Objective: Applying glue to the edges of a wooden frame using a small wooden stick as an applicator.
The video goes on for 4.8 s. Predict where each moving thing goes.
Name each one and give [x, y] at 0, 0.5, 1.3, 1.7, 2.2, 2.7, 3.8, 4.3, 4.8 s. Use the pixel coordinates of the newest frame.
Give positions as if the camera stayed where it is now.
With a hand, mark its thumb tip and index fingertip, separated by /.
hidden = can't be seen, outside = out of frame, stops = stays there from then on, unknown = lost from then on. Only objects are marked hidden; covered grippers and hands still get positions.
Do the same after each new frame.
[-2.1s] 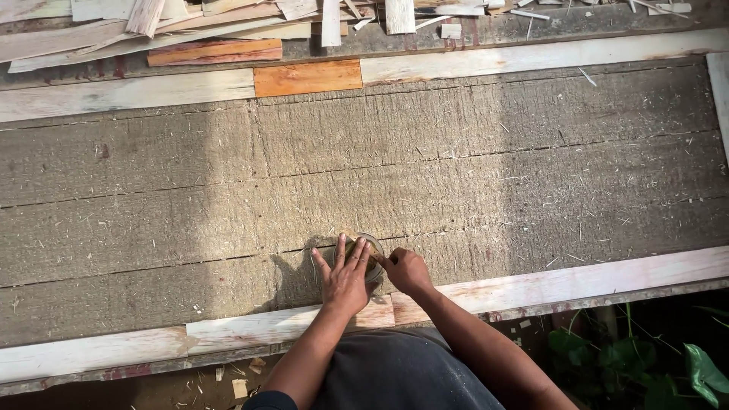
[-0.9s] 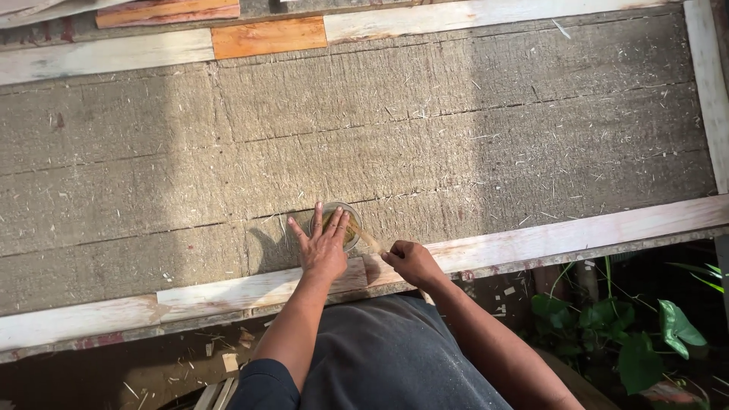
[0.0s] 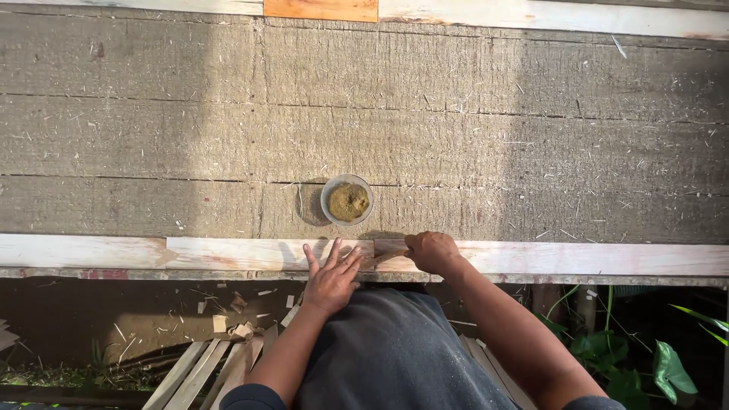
small flat wooden applicator stick: [388, 254] [392, 252] [392, 252] [394, 250] [396, 246] [398, 244] [392, 251] [415, 263] [380, 235]
left hand: [358, 284]/[361, 258] [366, 297]/[369, 263] [362, 293]/[362, 259] [382, 301]/[383, 262] [393, 295]/[382, 256] [377, 258]/[372, 248] [376, 250]/[369, 253] [370, 251]/[366, 255] [358, 261]/[348, 256]
right hand: [407, 255]/[415, 252] [411, 249]/[419, 247] [409, 247]/[416, 246] [411, 248]/[418, 247] [414, 249]/[420, 248] [409, 247]/[417, 248] [403, 266]/[412, 268] [420, 268]/[422, 264] [367, 260]/[387, 232]

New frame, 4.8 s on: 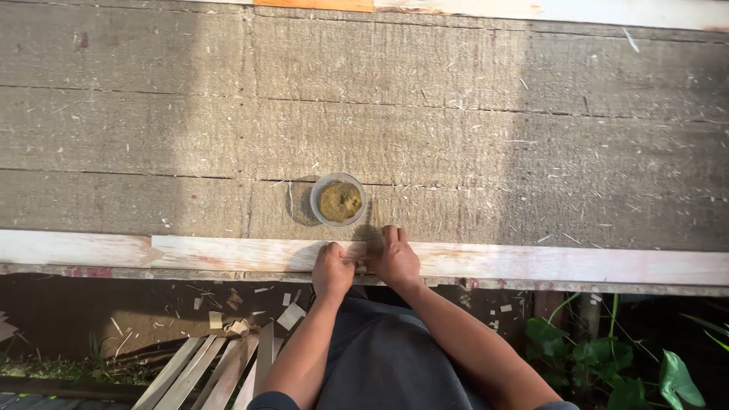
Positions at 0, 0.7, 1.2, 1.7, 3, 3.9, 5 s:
small flat wooden applicator stick: [375, 237] [399, 217] [350, 199] [356, 197] [372, 262] [383, 264] [387, 274]
left hand: [353, 263]/[342, 258] [347, 262]/[345, 256] [314, 223]/[313, 215] [331, 230]/[346, 196] [345, 273]/[356, 263] [352, 295]/[378, 263] [367, 308]/[381, 256]
right hand: [360, 264]/[383, 234] [390, 241]/[400, 234] [363, 216]/[359, 223] [354, 203]/[360, 212] [385, 272]/[388, 273] [382, 270]/[386, 273] [381, 283]/[395, 281]

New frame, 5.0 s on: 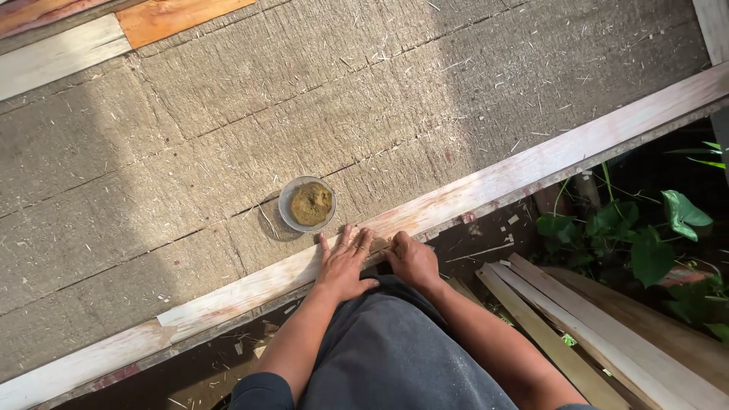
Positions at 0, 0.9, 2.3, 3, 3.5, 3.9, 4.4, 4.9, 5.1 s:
small plastic cup of brown glue: [308, 204] [308, 204] [308, 204] [308, 204] [324, 187] [376, 175] [500, 154] [570, 107] [587, 82]
small flat wooden applicator stick: [384, 245] [363, 232] [417, 212] [398, 229] [399, 219] [454, 191] [564, 175] [645, 148] [668, 124]
left hand: [379, 284]/[370, 232] [350, 241]/[339, 241] [356, 226]/[344, 227] [360, 241]/[348, 237] [328, 208]/[334, 223] [377, 197]/[384, 204] [498, 174]/[499, 184] [568, 125]/[567, 135] [586, 101]/[588, 112]
right hand: [382, 255]/[395, 247] [364, 241]/[381, 226] [416, 215]/[417, 201] [401, 236]/[400, 224] [396, 228]/[400, 226] [456, 195]/[458, 202] [561, 189]/[559, 182] [649, 157]/[645, 159] [673, 132]/[671, 138]

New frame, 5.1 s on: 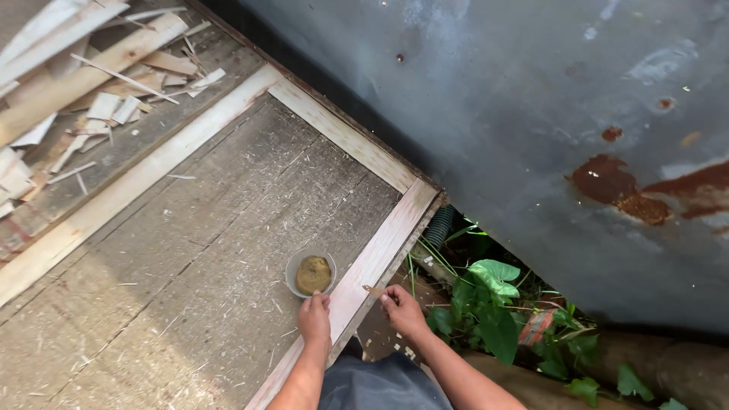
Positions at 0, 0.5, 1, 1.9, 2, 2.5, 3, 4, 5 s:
small plastic cup of brown glue: [311, 273] [318, 250] stops
small flat wooden applicator stick: [376, 292] [375, 251] [388, 234] [402, 179] [404, 179] [401, 176] [405, 171] [407, 175] [412, 181]
left hand: [316, 293]/[328, 296] [355, 277]/[350, 272] [367, 280]/[350, 270] [402, 200]/[387, 202] [403, 194]/[388, 197] [404, 190]/[392, 195] [399, 190]/[391, 193] [407, 197]/[394, 196] [381, 171]/[364, 172]
right hand: [384, 296]/[384, 303] [389, 250]/[386, 248] [398, 230]/[396, 229] [411, 176]/[411, 176] [412, 176]/[411, 176] [410, 174]/[409, 174] [414, 168]/[411, 170] [418, 171]/[416, 175] [418, 182]/[416, 181]

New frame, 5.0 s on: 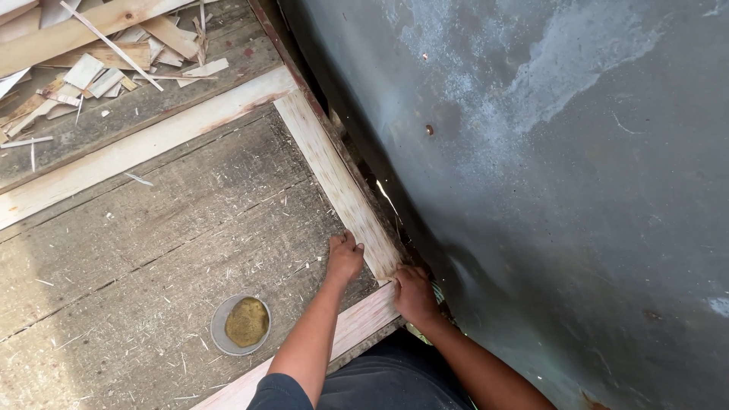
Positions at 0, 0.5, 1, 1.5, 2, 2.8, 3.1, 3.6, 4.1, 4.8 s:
small flat wooden applicator stick: [391, 277] [397, 267] [391, 271] [392, 272] [389, 275] [401, 275] [389, 273] [298, 331] [231, 321] [235, 306]
left hand: [363, 245]/[349, 233] [364, 266]/[358, 252] [374, 276]/[370, 263] [374, 278]/[371, 264] [380, 279]/[364, 253] [359, 269]/[351, 248] [351, 289]/[339, 271] [274, 329]/[278, 323] [204, 331]/[203, 322] [250, 345]/[233, 308]
right hand: [396, 281]/[395, 279] [409, 271]/[406, 266] [406, 272]/[403, 271] [405, 273]/[403, 272] [404, 276]/[400, 273] [407, 276]/[404, 269] [396, 279]/[392, 274] [308, 335]/[308, 328] [255, 319]/[264, 317] [252, 310]/[263, 309]

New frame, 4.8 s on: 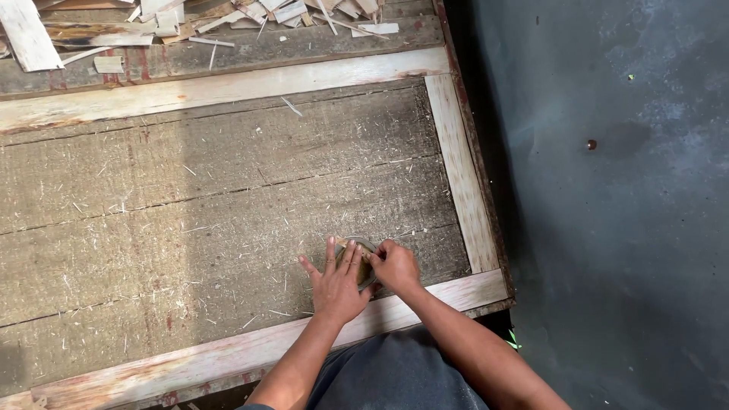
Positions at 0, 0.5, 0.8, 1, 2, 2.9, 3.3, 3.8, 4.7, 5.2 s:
small flat wooden applicator stick: [355, 248] [367, 257] [404, 263] [459, 259] [486, 297] [484, 304] [488, 303] [481, 302] [514, 287] [500, 279]
left hand: [372, 286]/[359, 249] [369, 286]/[360, 250] [381, 290]/[364, 249] [405, 295]/[392, 252] [487, 317]/[504, 276] [484, 319]/[506, 282] [481, 321]/[504, 282] [486, 311]/[504, 283] [482, 307]/[506, 264] [483, 264]/[487, 242]
right hand: [372, 257]/[378, 259] [378, 263]/[385, 268] [425, 281]/[427, 287] [467, 282]/[462, 289] [488, 307]/[484, 314] [486, 308]/[482, 315] [493, 308]/[490, 316] [478, 307]/[478, 313] [515, 293]/[507, 298] [499, 283]/[495, 286]

